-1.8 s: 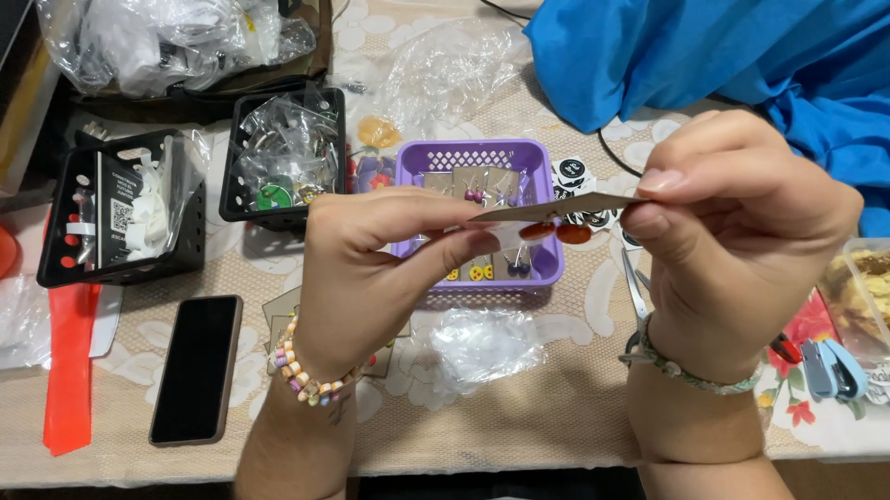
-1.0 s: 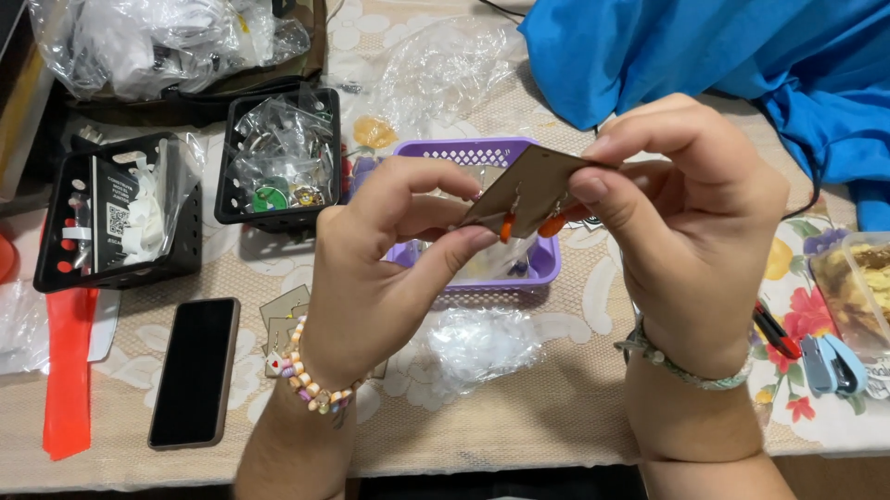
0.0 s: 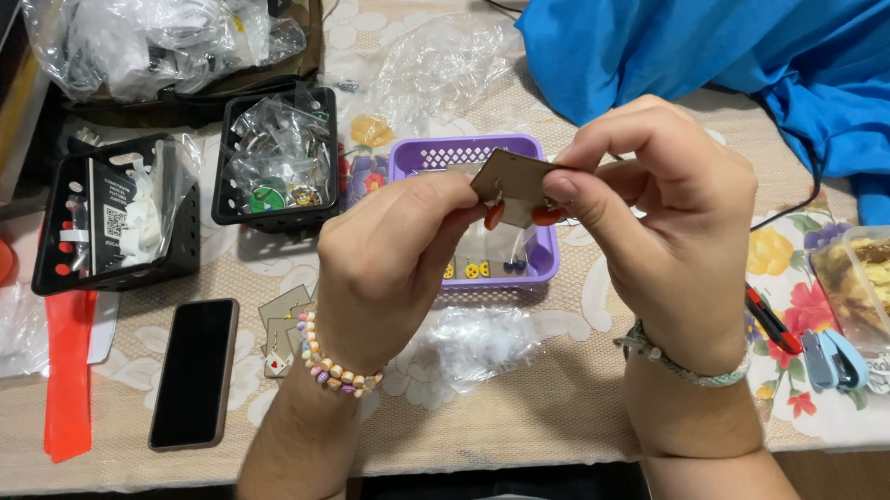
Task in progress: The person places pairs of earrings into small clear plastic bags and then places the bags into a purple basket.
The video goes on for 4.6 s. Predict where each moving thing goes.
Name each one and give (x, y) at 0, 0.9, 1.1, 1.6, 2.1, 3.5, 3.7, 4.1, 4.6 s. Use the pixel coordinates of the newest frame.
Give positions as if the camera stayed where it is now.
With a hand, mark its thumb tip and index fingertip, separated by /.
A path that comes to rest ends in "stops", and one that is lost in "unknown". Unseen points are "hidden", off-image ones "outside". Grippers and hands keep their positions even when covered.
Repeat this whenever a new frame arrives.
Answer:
brown card with orange earrings: (517, 186) (531, 180) (526, 182) (518, 192) (517, 181) (501, 187) (492, 191) (498, 186) (511, 179)
small clear plastic bag: (489, 244) (501, 246) (499, 246) (500, 247) (499, 241) (507, 240) stops
left hand: (471, 206)/(476, 195) (481, 203)/(491, 190) (476, 206)/(489, 194) (473, 203)/(487, 198) (453, 203)/(485, 201) (498, 222)/(512, 223) (500, 224)/(513, 229) (491, 218)/(503, 226) (503, 226)/(512, 228)
right hand: (551, 173)/(569, 165) (565, 149)/(584, 152) (560, 160)/(581, 159) (545, 169)/(568, 174) (555, 162)/(572, 165) (522, 189)/(524, 142) (516, 194)/(524, 147) (503, 207)/(510, 130) (507, 194)/(529, 131)

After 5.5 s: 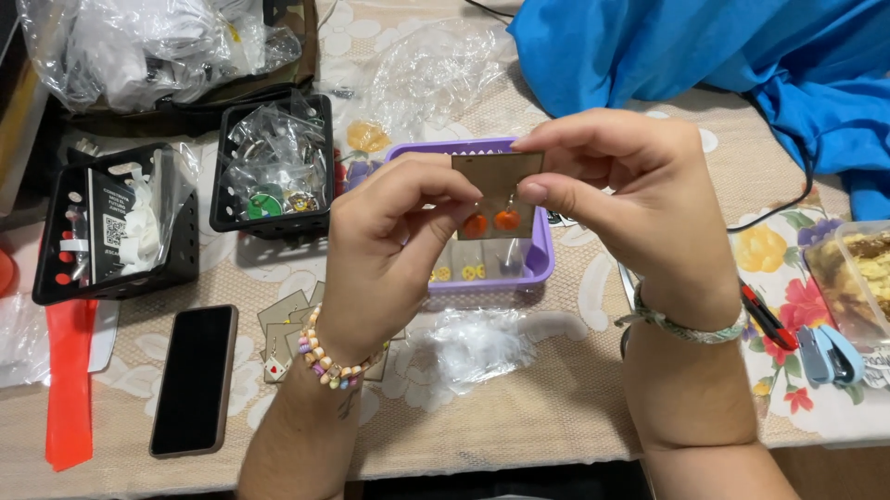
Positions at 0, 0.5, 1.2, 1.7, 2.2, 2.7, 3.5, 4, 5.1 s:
brown card with orange earrings: (496, 194) (532, 265) (528, 262) (510, 203) (490, 210) (492, 239) (472, 197) (485, 197) (461, 186)
small clear plastic bag: (492, 237) (501, 262) (492, 277) (503, 221) (490, 221) (493, 224) (472, 191) (485, 192) (461, 186)
left hand: (467, 200)/(475, 198) (507, 334)/(502, 195) (503, 340)/(511, 254) (495, 233)/(510, 206) (480, 218)/(496, 180) (472, 208)/(496, 185) (497, 224)/(482, 161) (502, 216)/(476, 159) (426, 164)/(434, 154)
right hand: (519, 189)/(518, 150) (569, 234)/(585, 247) (564, 235)/(589, 218) (544, 191)/(568, 171) (514, 227)/(527, 191) (534, 180)/(540, 183) (487, 204)/(493, 195) (509, 181)/(518, 175) (511, 167)/(550, 156)

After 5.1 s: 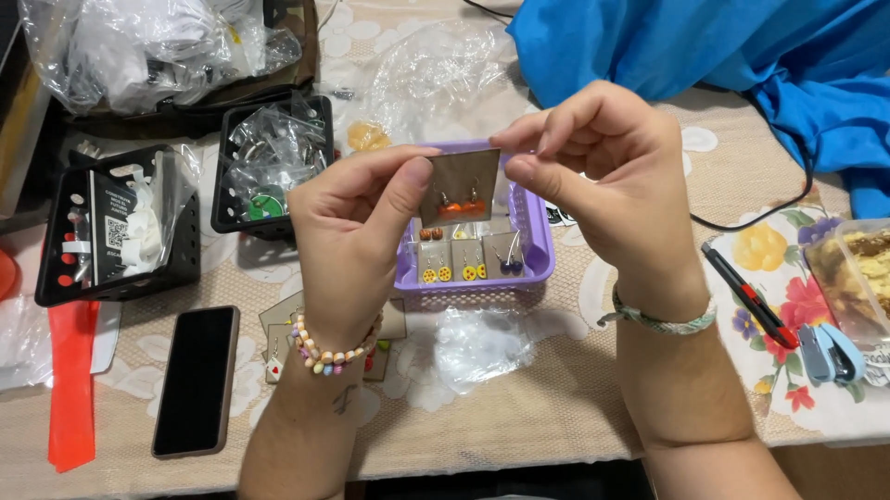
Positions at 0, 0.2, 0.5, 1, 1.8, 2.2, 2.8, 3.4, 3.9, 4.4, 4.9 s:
brown card with orange earrings: (460, 186) (463, 185) (476, 190) (475, 201) (472, 180) (467, 183) (432, 177) (426, 186) stops
small clear plastic bag: (460, 186) (463, 185) (476, 190) (475, 201) (472, 180) (467, 183) (432, 177) (426, 186) stops
left hand: (425, 164)/(433, 154) (432, 168)/(436, 156) (439, 178)/(413, 188) (441, 183)/(452, 161) (452, 184)/(455, 161) (458, 181)/(451, 180) (353, 154)/(346, 137) (358, 162)/(350, 142) (352, 162)/(345, 144) (356, 161)/(350, 148) (438, 203)/(430, 184)
right hand: (510, 166)/(549, 155) (508, 158)/(515, 162) (515, 154)/(513, 150) (499, 178)/(498, 147) (493, 176)/(491, 158) (487, 169)/(490, 164) (443, 157)/(444, 165) (437, 165)/(438, 170) (448, 172)/(457, 167) (430, 210)/(442, 197) (485, 385)/(468, 353)

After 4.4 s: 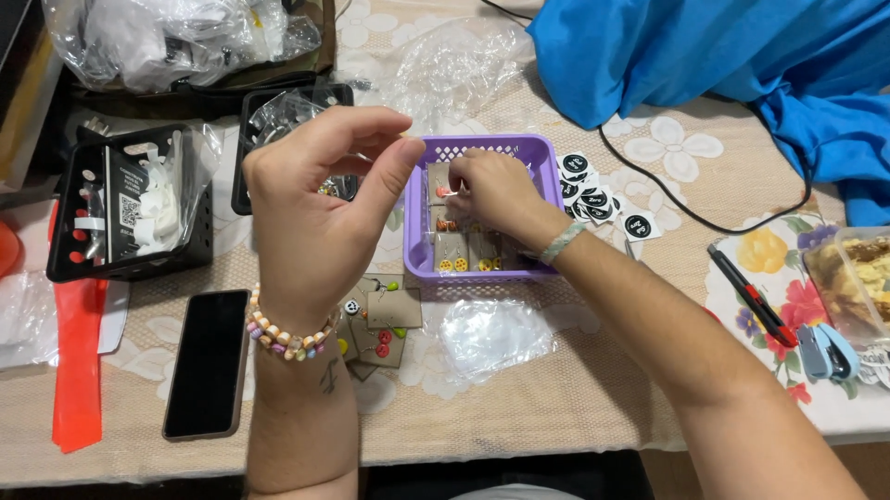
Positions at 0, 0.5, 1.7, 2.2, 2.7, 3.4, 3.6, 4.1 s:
small clear plastic bag: hidden (482, 331) (473, 292) (276, 224) (299, 216) (294, 216) (299, 216) (311, 218)
brown card with green earrings: (392, 301) (392, 301) (392, 301) (392, 301) (369, 316) (387, 320) stops
left hand: (418, 138)/(409, 126) (493, 183)/(485, 166) (449, 282)/(443, 254) (229, 209)/(214, 191) (263, 208)/(250, 203) (259, 206)/(251, 195) (266, 205)/(257, 194) (283, 205)/(283, 195)
right hand: (447, 201)/(459, 189) (498, 375)/(481, 343) (494, 314)/(496, 285) (407, 311)/(394, 315) (390, 297)/(369, 305) (350, 306)/(331, 287) (385, 302)/(373, 301) (391, 300)/(384, 300)

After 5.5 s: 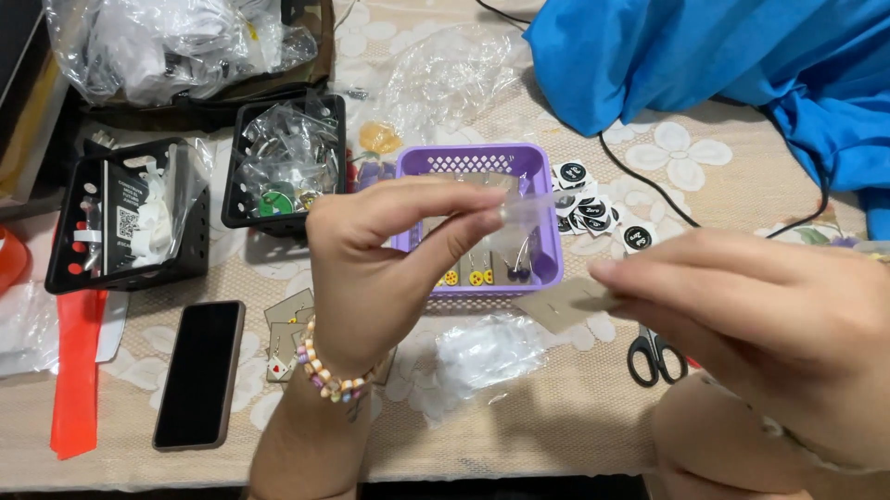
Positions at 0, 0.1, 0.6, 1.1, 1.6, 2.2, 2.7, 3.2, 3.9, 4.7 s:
small clear plastic bag: (526, 215) (536, 218) (573, 273) (575, 275) (561, 284) (556, 268) (557, 263) (557, 270) (568, 282) (554, 275)
brown card with green earrings: (567, 303) (630, 307) (711, 326) (671, 301) (680, 284) (615, 236) (598, 218) stops
left hand: (503, 216)/(496, 198) (507, 230)/(497, 205) (535, 284)/(535, 260) (548, 299)/(550, 268) (538, 292)/(544, 267) (538, 274)/(537, 217) (521, 243)/(545, 233) (544, 244)/(555, 243) (560, 255)/(571, 254) (550, 236)/(555, 245)
right hand: (637, 313)/(599, 271) (736, 324)/(710, 292) (862, 321)/(834, 303) (804, 301)/(804, 278) (803, 296)/(807, 265) (693, 212)/(705, 198) (644, 200)/(649, 187) (631, 182)/(644, 178) (613, 186)/(619, 188) (598, 201)/(607, 189)

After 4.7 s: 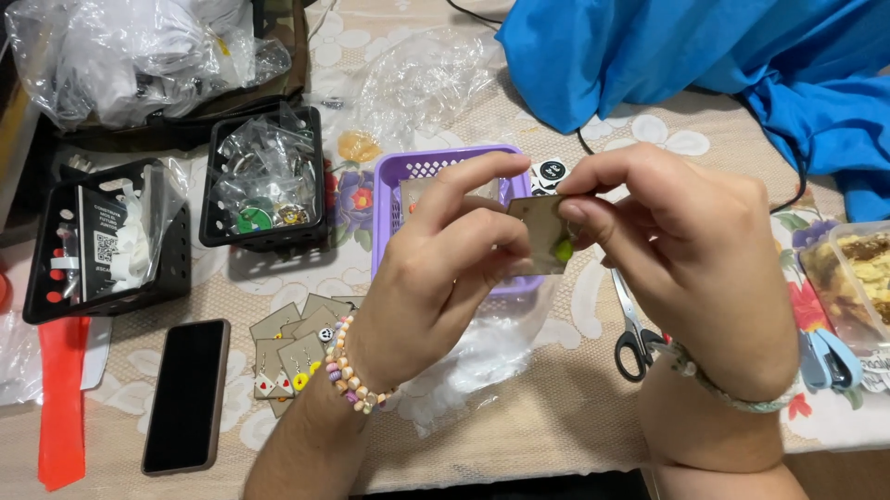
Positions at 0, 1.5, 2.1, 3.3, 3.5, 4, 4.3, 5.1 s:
small clear plastic bag: (520, 282) (464, 286) (456, 295) (461, 279) (459, 276) (465, 274) (465, 272) (467, 267)
brown card with green earrings: (540, 233) (520, 297) (519, 308) (533, 298) (530, 296) (531, 292) stops
left hand: (513, 243)/(520, 252) (498, 378)/(493, 199) (509, 366)/(522, 258) (502, 339)/(523, 226) (495, 330)/(516, 226) (495, 318)/(514, 224) (492, 316)/(514, 223) (491, 295)/(511, 215)
right hand: (563, 205)/(571, 192) (589, 281)/(561, 300) (612, 322)/(574, 309) (632, 295)/(594, 305) (626, 298)/(591, 306) (620, 304)/(593, 309) (611, 307)/(593, 309) (603, 309)/(593, 313)

